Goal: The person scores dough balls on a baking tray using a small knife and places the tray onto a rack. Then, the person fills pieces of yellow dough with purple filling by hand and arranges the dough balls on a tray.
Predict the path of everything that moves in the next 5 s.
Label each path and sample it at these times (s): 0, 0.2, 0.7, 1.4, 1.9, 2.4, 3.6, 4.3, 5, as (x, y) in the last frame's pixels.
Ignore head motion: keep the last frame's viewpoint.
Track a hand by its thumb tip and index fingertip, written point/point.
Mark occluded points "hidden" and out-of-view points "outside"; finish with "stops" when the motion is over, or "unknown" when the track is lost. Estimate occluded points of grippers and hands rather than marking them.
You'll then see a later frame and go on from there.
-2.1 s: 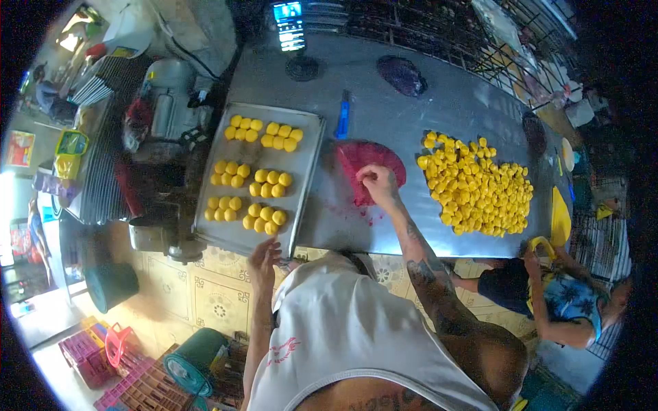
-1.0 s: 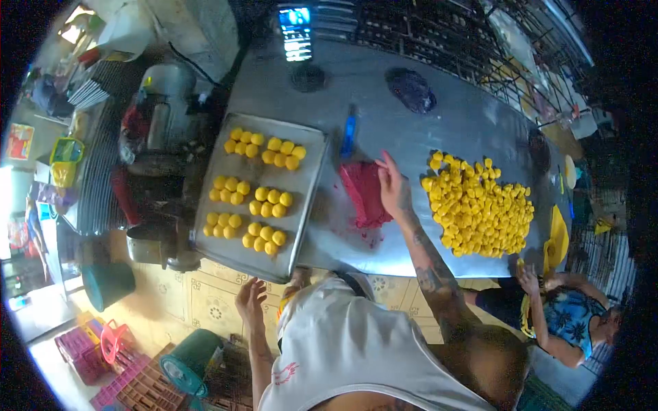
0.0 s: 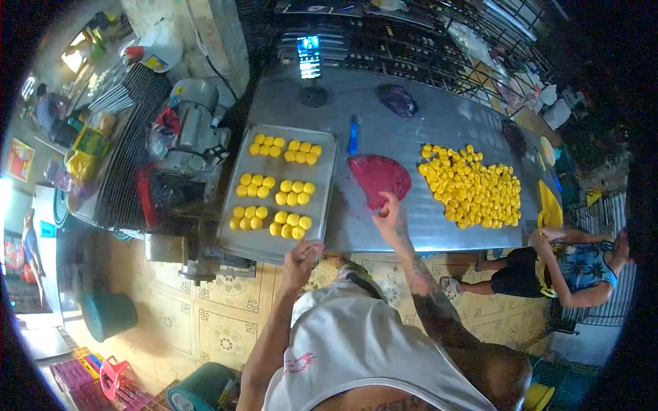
metal baking tray with yellow dough balls: (280, 189) (280, 189) (280, 189) (280, 189) (280, 189) (281, 191) (277, 218) stops
small blue-handled knife: (354, 135) (354, 135) (354, 135) (354, 135) (354, 133) (331, 134) (339, 241) (295, 283) (292, 295)
left hand: (316, 249)/(319, 244) (305, 260)/(310, 257) (307, 259)/(309, 257) (283, 279)/(285, 276) (286, 265)/(285, 260) (299, 257)/(300, 259) (262, 266)/(244, 242) (263, 261)/(255, 240) (260, 260)/(256, 249)
right hand: (376, 214)/(381, 194) (390, 204)/(396, 185) (384, 154)/(377, 150) (398, 183)/(422, 163) (352, 131)/(357, 121) (326, 140)/(330, 135) (327, 239)/(327, 238) (285, 269)/(283, 248) (274, 275)/(270, 257)

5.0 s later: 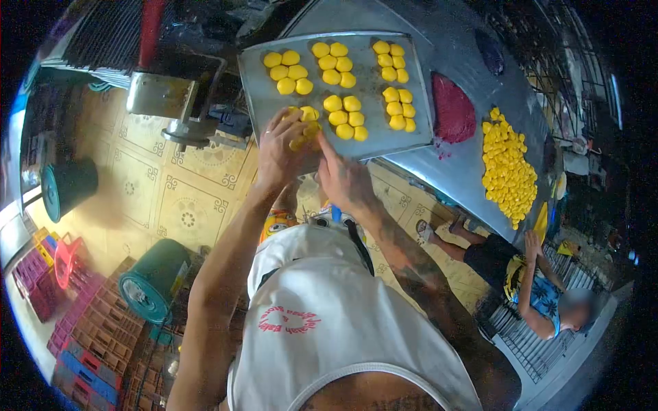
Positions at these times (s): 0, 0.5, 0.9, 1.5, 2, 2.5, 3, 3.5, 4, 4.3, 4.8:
small blue-handled knife: (333, 200) (322, 184) (325, 199) (309, 188) (316, 208) (316, 99) (312, 106) (322, 134) (318, 143) (300, 122) (308, 147)
left hand: (307, 141)/(307, 125) (304, 140)/(305, 129) (297, 141)/(295, 127) (289, 145)/(288, 130) (282, 142)/(281, 129) (294, 84)/(291, 67) (290, 81)/(286, 66) (286, 82)/(282, 66) (272, 80)/(269, 63) (269, 82)/(266, 67) (265, 82)/(264, 70)
right hand: (323, 168)/(324, 142) (313, 144)/(315, 114) (314, 160)/(314, 129) (299, 151)/(301, 122) (303, 169)/(297, 143) (299, 62)/(296, 41) (299, 77)/(298, 53) (303, 98)/(299, 71) (300, 109)/(295, 87) (286, 89)/(283, 66) (292, 109)/(288, 87)

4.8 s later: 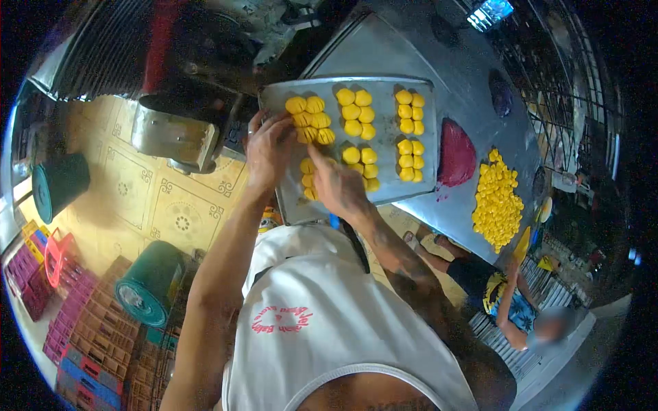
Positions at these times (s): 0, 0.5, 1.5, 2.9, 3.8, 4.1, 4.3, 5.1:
small blue-handled knife: (332, 212) (373, 168) (388, 207) outside (391, 162) (392, 190) (386, 167) (401, 216)
left hand: (290, 135)/(289, 121) (349, 127)/(348, 110) (348, 132)/(347, 113) (252, 242)/(247, 232) (361, 130)/(371, 111) (371, 127)/(372, 108) (370, 127)/(369, 109) (364, 141)/(366, 123)
right hand: (318, 170)/(315, 145) (367, 129)/(367, 104) (381, 169)/(374, 145) outside (387, 121)/(393, 96) (384, 153)/(385, 129) (381, 131)/(384, 105) (395, 180)/(395, 156)

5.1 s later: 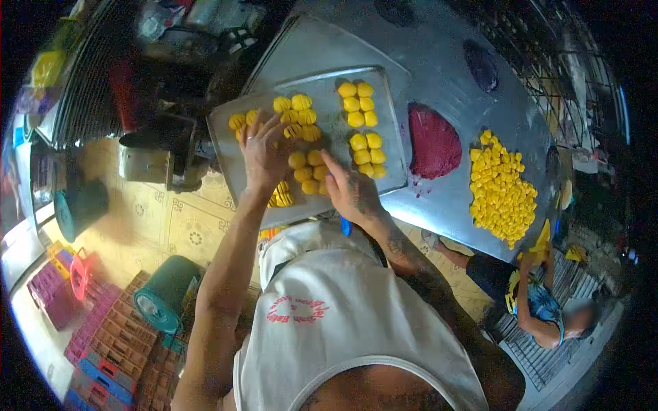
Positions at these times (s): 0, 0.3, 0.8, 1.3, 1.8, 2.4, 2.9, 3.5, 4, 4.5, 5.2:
small blue-handled knife: (343, 216) (340, 205) (334, 217) (336, 235) (333, 231) (329, 249) (372, 257) (403, 237) (398, 230) (390, 215) (386, 236)
left hand: (292, 144)/(288, 126) (322, 192)/(321, 175) (317, 193)/(315, 177) (314, 191)/(312, 176) (298, 189)/(297, 174) (297, 192)/(294, 177) (308, 193)/(306, 179) (378, 171)/(381, 155) (376, 173)/(379, 159) (367, 175)/(368, 157) (360, 176)/(362, 160)
right hand: (332, 178)/(327, 153) (324, 171)/(323, 144) (323, 181)/(321, 158) (325, 197)/(321, 173) (317, 197)/(314, 171) (315, 214)/(310, 189) (364, 226)/(365, 201) (393, 198)/(397, 176) (392, 191)/(396, 167) (381, 177)/(385, 153) (374, 193)/(373, 168)

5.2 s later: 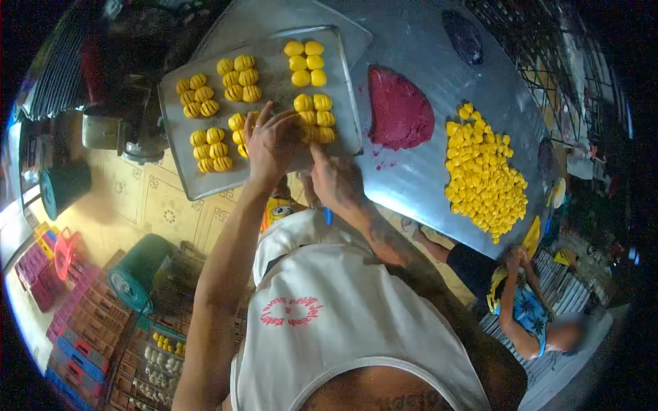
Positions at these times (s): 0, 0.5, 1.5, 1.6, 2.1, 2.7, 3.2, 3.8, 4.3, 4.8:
metal baking tray with yellow dough balls: (260, 109) (260, 109) (260, 109) (260, 109) (260, 109) (260, 109) (260, 109) (260, 103) (251, 109) (302, 148)
small blue-handled knife: (327, 207) (333, 200) (336, 143) (325, 117) (310, 100) (313, 138) (317, 153) (402, 45) stops
left hand: (296, 136)/(298, 117) (293, 129)/(293, 115) (306, 75)/(307, 57) (307, 72)/(306, 54) (290, 73)/(289, 52) (285, 71)/(285, 55) (286, 73)/(282, 58) (184, 168)/(171, 157) (168, 154)/(181, 151) (239, 220)/(252, 207)
right hand: (314, 156)/(312, 127) (316, 152)/(317, 123) (323, 95)/(324, 73) (317, 74)/(320, 53) (302, 58)/(305, 38) (302, 95)/(303, 69) (306, 106)/(306, 76) (413, 50)/(421, 47) (363, 247)/(381, 243) (264, 301)/(277, 303)

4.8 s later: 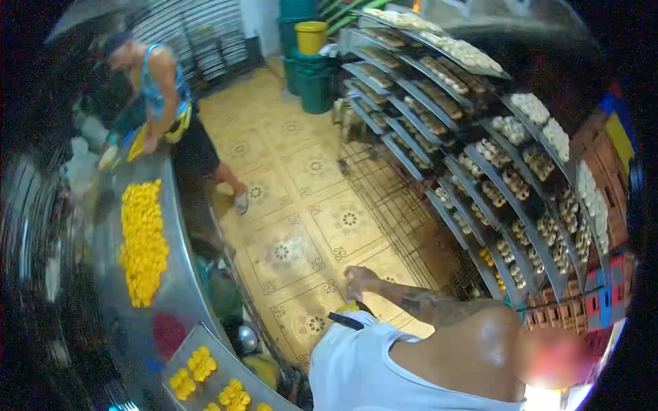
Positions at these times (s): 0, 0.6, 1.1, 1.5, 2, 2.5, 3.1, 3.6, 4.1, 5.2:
metal baking tray with yellow dough balls: (221, 382) (319, 260) (411, 258) (424, 239) (435, 219) (438, 224) (438, 224) hidden hidden hidden
left hand: (282, 381)/(274, 377) (302, 338)/(296, 328) (380, 296)/(381, 290) (423, 261)/(421, 258) (442, 238)/(441, 237) (409, 250)/(414, 252) (299, 272)/(301, 273) (238, 288)/(242, 282) (150, 320)/(142, 316) (205, 359)/(209, 352)
right hand: (352, 285)/(344, 273) (437, 302)/(438, 300) (418, 395)/(422, 388) (489, 349)/(485, 350) (475, 336)/(474, 331) (438, 282)/(436, 277) (300, 261)/(296, 245) (237, 273)/(221, 272) (174, 328)/(172, 326) (144, 299)/(134, 299)

